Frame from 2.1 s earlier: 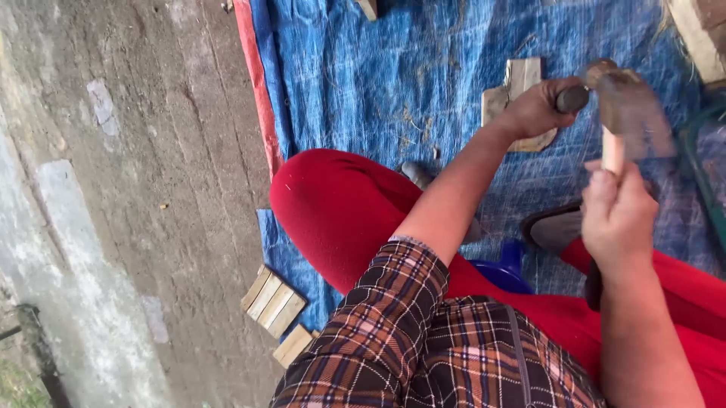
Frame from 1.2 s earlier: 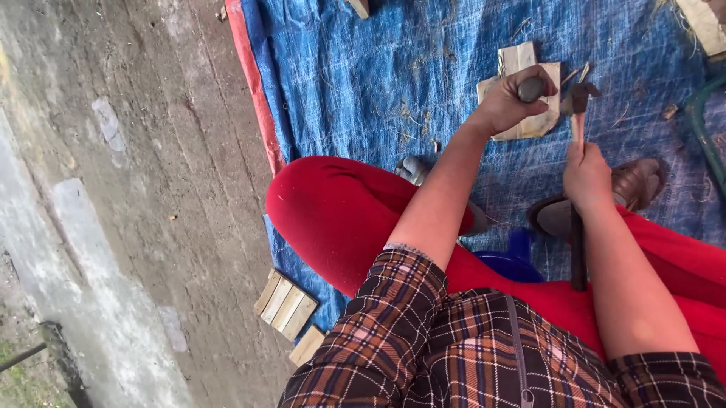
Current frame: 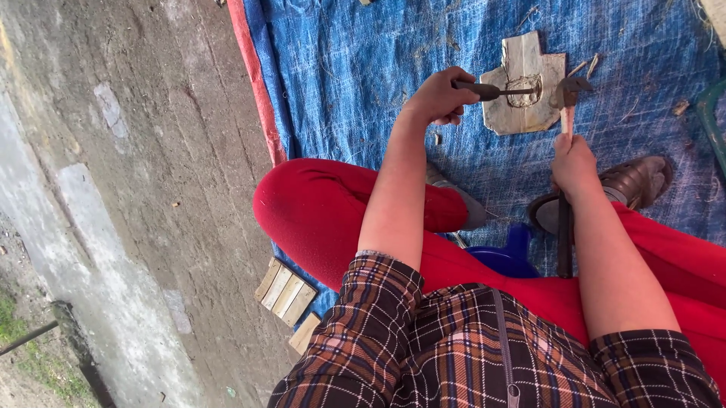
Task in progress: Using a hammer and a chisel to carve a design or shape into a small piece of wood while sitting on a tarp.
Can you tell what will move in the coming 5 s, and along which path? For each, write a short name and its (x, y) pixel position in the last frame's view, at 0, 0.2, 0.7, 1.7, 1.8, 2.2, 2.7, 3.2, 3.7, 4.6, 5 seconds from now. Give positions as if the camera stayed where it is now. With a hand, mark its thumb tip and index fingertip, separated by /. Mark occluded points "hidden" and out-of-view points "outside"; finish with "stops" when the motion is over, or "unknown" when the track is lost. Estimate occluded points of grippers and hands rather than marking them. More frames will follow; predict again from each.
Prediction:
claw hammer with black grip: (566, 162) (567, 161) (567, 162) (593, 160) (604, 158) (609, 155) (602, 154) (571, 163) (571, 162) (579, 165) (634, 148)
chisel with dark handle: (493, 92) (487, 93) (476, 98) (560, 74) (561, 74) (556, 76) (549, 78) (528, 74) (489, 92) (503, 79) (550, 75)
left hand: (473, 99)/(474, 81) (465, 97)/(463, 86) (448, 98)/(436, 98) (565, 89)/(568, 67) (560, 92)/(569, 61) (553, 94)/(562, 59) (546, 96)/(555, 61) (519, 94)/(520, 88) (471, 100)/(454, 99) (500, 80)/(480, 69) (558, 86)/(556, 62)
right hand: (565, 136)/(558, 148) (566, 136)/(558, 147) (568, 137)/(558, 147) (580, 161)/(593, 160) (601, 169)/(614, 130) (600, 163)/(591, 154) (604, 148)/(586, 146) (571, 139)/(569, 139) (574, 136)/(564, 141) (580, 138)/(565, 143) (642, 134)/(627, 114)

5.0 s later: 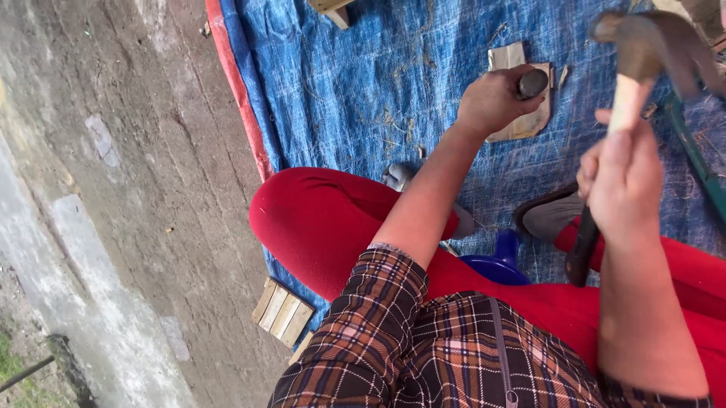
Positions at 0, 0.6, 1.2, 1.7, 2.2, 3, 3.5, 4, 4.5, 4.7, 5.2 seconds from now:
claw hammer with black grip: (613, 147) (628, 199) (576, 165) (570, 171) (562, 165) (567, 165) (570, 169) (571, 169) (642, 156) (585, 175) (595, 165)
chisel with dark handle: (530, 86) (541, 83) (538, 87) (525, 91) (506, 95) (480, 102) (467, 110) (491, 99) (540, 89) stops
left hand: (539, 96)/(535, 74) (545, 93)/(542, 67) (545, 99)/(533, 83) (520, 105)/(512, 88) (513, 100)/(502, 88) (465, 102)/(454, 96) (441, 111)/(426, 114) (499, 102)/(463, 83) (548, 99)/(545, 77) (550, 99)/(549, 78) (545, 101)/(538, 76)
right hand: (617, 134)/(602, 116) (619, 199)/(616, 163) (571, 161)/(560, 154) (567, 148)/(570, 150) (559, 140)/(550, 150) (563, 141)/(553, 154) (568, 142)/(556, 154) (570, 143)/(557, 154) (639, 157)/(623, 137) (580, 171)/(571, 165) (592, 166)/(577, 157)

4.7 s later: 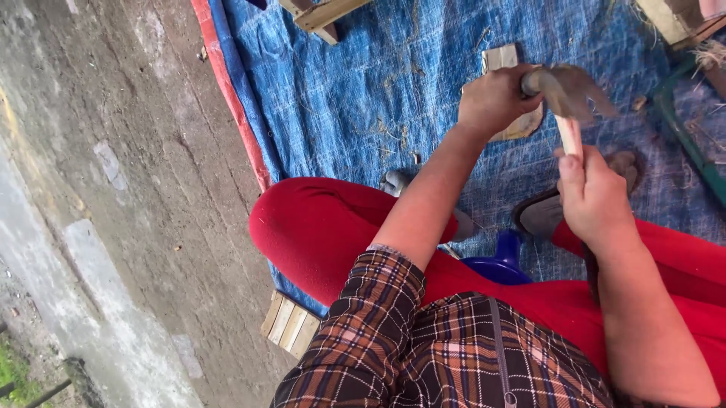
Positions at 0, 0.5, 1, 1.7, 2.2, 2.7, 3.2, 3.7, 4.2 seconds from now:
chisel with dark handle: (529, 85) (526, 83) (500, 96) (470, 110) (462, 116) (481, 97) (505, 98) (483, 106) (488, 77)
left hand: (538, 92)/(536, 72) (534, 95)/(526, 71) (503, 96)/(499, 97) (449, 117)/(438, 115) (439, 123)/(427, 126) (488, 95)/(452, 107) (500, 100)/(487, 105) (459, 103)/(456, 107) (495, 79)/(474, 71)
right hand: (570, 160)/(562, 155) (580, 154)/(566, 146) (561, 142)/(561, 153) (559, 145)/(555, 161) (562, 143)/(555, 159) (565, 140)/(558, 158) (564, 147)/(559, 161) stops

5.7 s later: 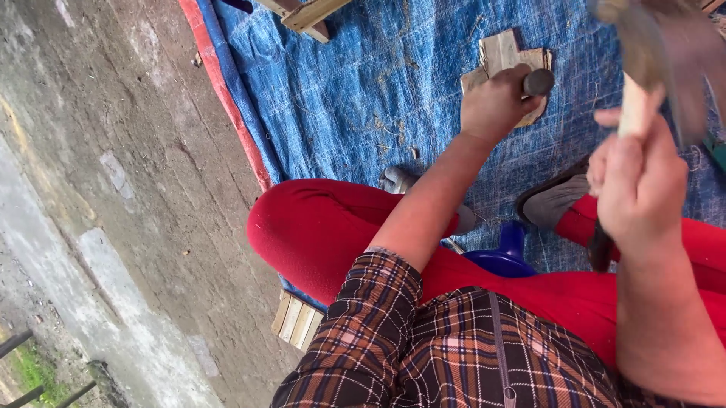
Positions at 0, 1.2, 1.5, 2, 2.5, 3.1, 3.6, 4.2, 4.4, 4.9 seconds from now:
claw hammer with black grip: (627, 136) (563, 162) (588, 154) (561, 157) (564, 158) (566, 160) stops
chisel with dark handle: (533, 84) (527, 81) (528, 87) (506, 92) (488, 106) (475, 110) (462, 104) (457, 103) (459, 99) (460, 84)
left hand: (532, 95)/(528, 80) (536, 92)/(519, 84) (539, 107)/(519, 88) (513, 104)/(493, 103) (473, 124)/(467, 124) (447, 127)/(451, 106) (422, 112)/(425, 106) (414, 99)/(418, 103) (418, 89)/(420, 103) (426, 63)/(415, 65)
right hand: (625, 140)/(605, 116) (557, 165)/(556, 154) (583, 133)/(581, 135) (558, 131)/(554, 142) (559, 133)/(554, 146) (560, 135)/(554, 148) stops

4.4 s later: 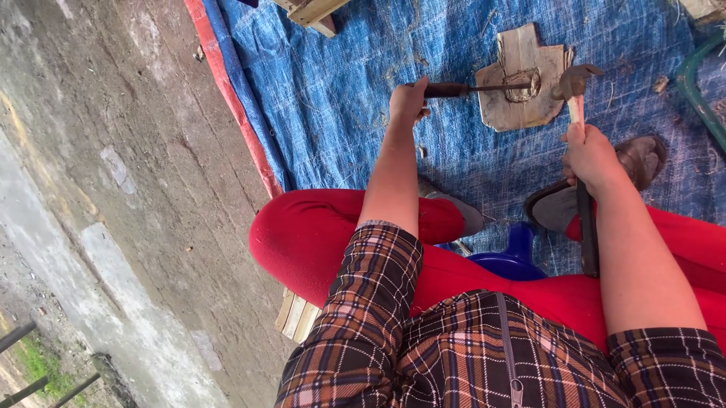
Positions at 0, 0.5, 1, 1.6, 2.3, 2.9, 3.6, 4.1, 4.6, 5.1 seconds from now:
claw hammer with black grip: (580, 153) (578, 155) (575, 156) (575, 157) (571, 154) (576, 154) (610, 132) (576, 129) stops
chisel with dark handle: (465, 90) (466, 74) (475, 55) (476, 64) (528, 53) (508, 60) (434, 104) (325, 122) (343, 120) (336, 120)
notched wooden piece with carved recess: (521, 83) (521, 83) (521, 83) (521, 83) (518, 108) (565, 135) (565, 135) (556, 130) (556, 111) (539, 113)
left hand: (423, 80)/(426, 94) (432, 52)/(421, 54) (445, 34)/(437, 11) (443, 23)/(430, 30) (558, 35)/(554, 24) (526, 22)/(522, 15) (473, 134)/(479, 96) (367, 123)/(353, 90) (393, 125)/(377, 94) (385, 123)/(368, 91)
right hand: (575, 127)/(563, 139) (573, 128)/(563, 141) (570, 131)/(560, 143) (570, 132)/(560, 145) (566, 130)/(566, 142) (573, 125)/(560, 136) (563, 125)/(589, 113) (542, 125)/(563, 108) (576, 83)/(549, 101) (594, 87)/(621, 80)

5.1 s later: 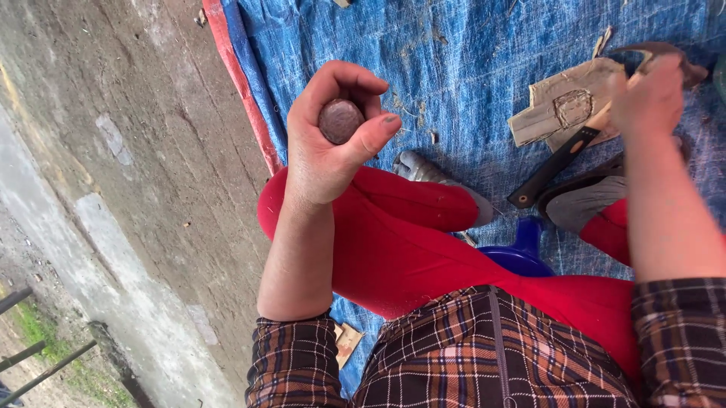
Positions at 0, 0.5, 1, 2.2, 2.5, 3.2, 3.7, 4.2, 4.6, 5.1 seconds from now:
claw hammer with black grip: (596, 122) (626, 121) (617, 180) (576, 166) (582, 169) (584, 158) (576, 155) (581, 159) (581, 153) (602, 143)
chisel with dark handle: (341, 122) (356, 118) (386, 115) (471, 67) (480, 69) (506, 79) (468, 65) (481, 55) (507, 66) (519, 68)
notched wooden piece with carved recess: (572, 108) (572, 108) (541, 112) (479, 108) (486, 104) (510, 96) (505, 102) (523, 71) stops
left hand: (398, 127)/(380, 89) (411, 121)/(391, 87) (438, 122)/(421, 93) (503, 63)/(474, 57) (486, 83)/(469, 61) (507, 87)/(494, 67) (459, 75)/(450, 68) (480, 55)/(468, 40) (509, 73)/(488, 54) (528, 73)/(508, 59)
right hand: (621, 76)/(652, 69) (627, 109)/(637, 104) (606, 169)/(609, 168) (568, 150)/(563, 149) (575, 150)/(571, 151) (579, 135)/(575, 138) (570, 136)/(568, 138) (572, 141)/(570, 142) (575, 135)/(570, 137) (592, 127)/(591, 117)

